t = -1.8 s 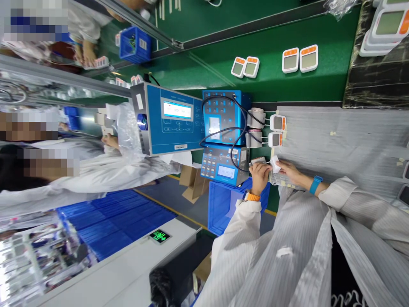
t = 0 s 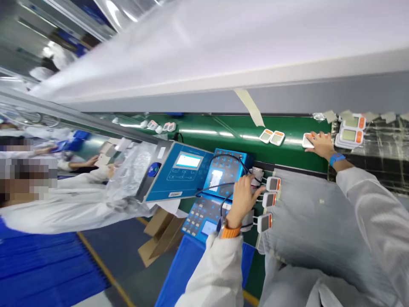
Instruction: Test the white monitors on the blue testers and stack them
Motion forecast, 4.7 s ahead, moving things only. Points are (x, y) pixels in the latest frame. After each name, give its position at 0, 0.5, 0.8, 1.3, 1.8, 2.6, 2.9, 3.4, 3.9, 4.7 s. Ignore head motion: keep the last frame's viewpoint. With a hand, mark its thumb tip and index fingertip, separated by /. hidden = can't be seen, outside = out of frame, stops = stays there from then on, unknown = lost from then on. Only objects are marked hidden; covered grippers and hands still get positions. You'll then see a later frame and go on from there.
white and orange monitor: (309, 141) (320, 215) (340, 232) (342, 225) stops
white and orange monitor: (321, 140) (334, 221) (356, 240) (363, 236) stops
white and orange monitor: (267, 136) (273, 134) (295, 158) (298, 209) stops
white and orange monitor: (277, 138) (284, 136) (309, 163) (312, 215) stops
white and orange monitor: hidden (400, 217) (400, 217) (400, 217) (405, 215) (396, 204) outside outside outside outside
white and orange monitor: hidden (407, 254) (407, 254) (407, 254) (407, 254) (407, 254) (407, 254) outside outside outside
left hand: (264, 187)/(255, 177) (292, 137)/(278, 132) (314, 167)/(298, 155) (341, 214)/(322, 193) (398, 221)/(403, 203) (387, 211)/(391, 190) (395, 227)/(398, 208) (406, 273)/outside outside (408, 253)/outside
right hand: (303, 148)/(305, 135) (312, 226)/(314, 208) (331, 241)/(334, 221) (391, 219)/outside outside (404, 203)/(405, 206) outside outside outside outside

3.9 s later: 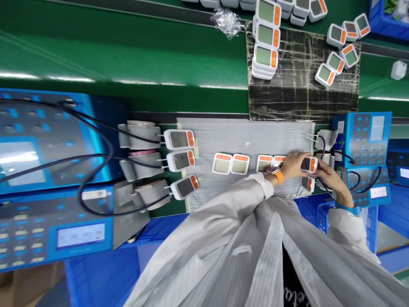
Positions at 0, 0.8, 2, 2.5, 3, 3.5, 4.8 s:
white and orange monitor: (279, 163) (279, 163) (282, 165) (300, 151) (298, 141) stops
white and orange monitor: (309, 165) (308, 157) (321, 83) stops
left hand: (307, 173)/(311, 156) (306, 165)/(312, 150) (287, 173)/(284, 156) (294, 158)/(302, 142) (296, 148)/(298, 134) (297, 148)/(299, 134) (299, 149)/(302, 134)
right hand: (313, 171)/(309, 160) (315, 162)/(313, 159) unknown

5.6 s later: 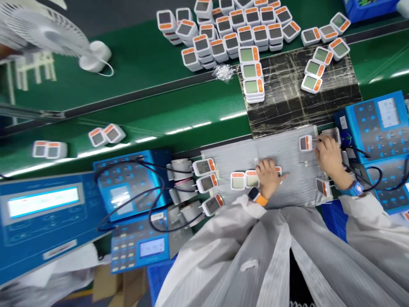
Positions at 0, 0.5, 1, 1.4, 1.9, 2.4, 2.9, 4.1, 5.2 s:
white and orange monitor: (275, 173) (299, 168) (309, 164) (310, 164) (310, 165) (311, 164) (312, 165) (314, 162) (314, 162)
white and orange monitor: (323, 187) (323, 187) (323, 187) (323, 187) (323, 187) (323, 187) (323, 187) (337, 186) (309, 92)
left hand: (288, 169)/(274, 158) (299, 174)/(300, 159) (309, 169)/(309, 157) (310, 169)/(311, 157) (313, 169)/(314, 157) (313, 169)/(314, 158) (314, 169)/(315, 157) (331, 198)/(334, 176) (253, 180)/(241, 171)
right hand: (312, 151)/(308, 146) (303, 165)/(302, 163) unknown

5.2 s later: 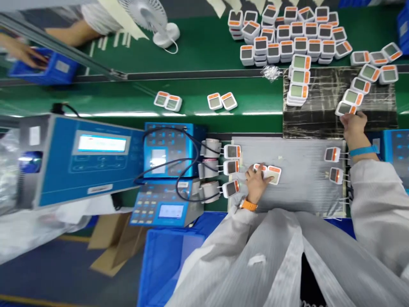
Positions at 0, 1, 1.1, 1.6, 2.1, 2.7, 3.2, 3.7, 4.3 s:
white and orange monitor: (259, 171) (331, 197) (331, 198) (333, 199) (333, 199) (334, 199) (339, 203) hidden hidden
white and orange monitor: (215, 101) (215, 101) (215, 101) (215, 101) (215, 101) (215, 101) (215, 101) (215, 101) (261, 118)
white and orange monitor: (228, 101) (228, 101) (228, 101) (228, 101) (228, 101) (228, 101) (228, 101) (228, 101) (275, 122)
white and orange monitor: (162, 99) (162, 99) (162, 99) (162, 99) (162, 99) (162, 99) (162, 99) (162, 99) (213, 94)
white and orange monitor: (173, 103) (173, 103) (173, 103) (173, 103) (173, 103) (173, 103) (173, 103) (173, 103) (225, 97)
left hand: (271, 177)/(261, 165) (324, 205)/(328, 192) (325, 204)/(329, 193) (328, 205)/(332, 194) (328, 205)/(334, 194) (328, 204)/(334, 194) (332, 208)/(342, 197) (288, 154)/(286, 151) (238, 106)/(225, 97)
right hand: (342, 115)/(345, 111) (344, 201)/(336, 198) (342, 197)/(335, 196) (339, 195)/(333, 194) (339, 196)/(333, 194) (339, 201)/(332, 200) (343, 204)/(337, 205) (277, 122)/(273, 113) (269, 139)/(269, 124)

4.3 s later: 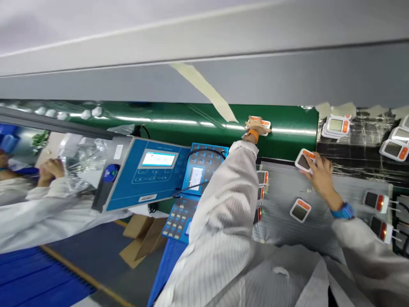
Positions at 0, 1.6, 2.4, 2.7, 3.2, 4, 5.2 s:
white and orange monitor: (262, 177) (260, 178) (263, 183) (287, 187) (334, 144) stops
white and orange monitor: (260, 193) (260, 193) (260, 193) (260, 193) (260, 193) (260, 197) (338, 143)
white and orange monitor: (305, 160) hidden hidden (313, 216) stops
white and orange monitor: (320, 165) (332, 217) stops
white and orange monitor: (254, 123) (288, 184) stops
white and orange monitor: (264, 126) (304, 190) stops
left hand: (272, 131)/(261, 122) (250, 178)/(254, 178) (260, 195)/(253, 175) (274, 192)/(270, 174) (250, 202)/(255, 190) (252, 193)/(253, 194) (241, 207)/(245, 204)
right hand: (302, 169)/(304, 154) (264, 185)/(261, 171) (265, 192)/(263, 175) (291, 190)/(290, 177) (330, 146)/(336, 140) (261, 205)/(260, 190) (328, 157)/(332, 149)

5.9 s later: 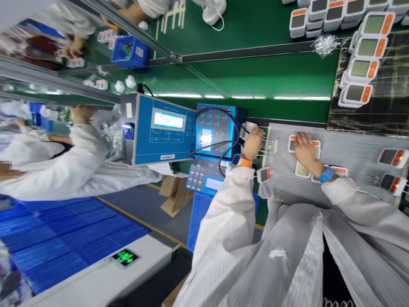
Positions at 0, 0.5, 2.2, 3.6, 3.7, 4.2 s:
white and orange monitor: (295, 143) (270, 139) (267, 137) (271, 137) stops
white and orange monitor: (313, 149) (313, 149) (313, 149) (297, 152) (282, 154) (273, 153)
left hand: (259, 138)/(266, 138) (262, 136)/(264, 137) (264, 142)/(265, 134) (261, 155)/(263, 155) (263, 153)/(264, 152) (265, 149)/(266, 152)
right hand: (292, 151)/(292, 137) (270, 129)/(264, 135) unknown

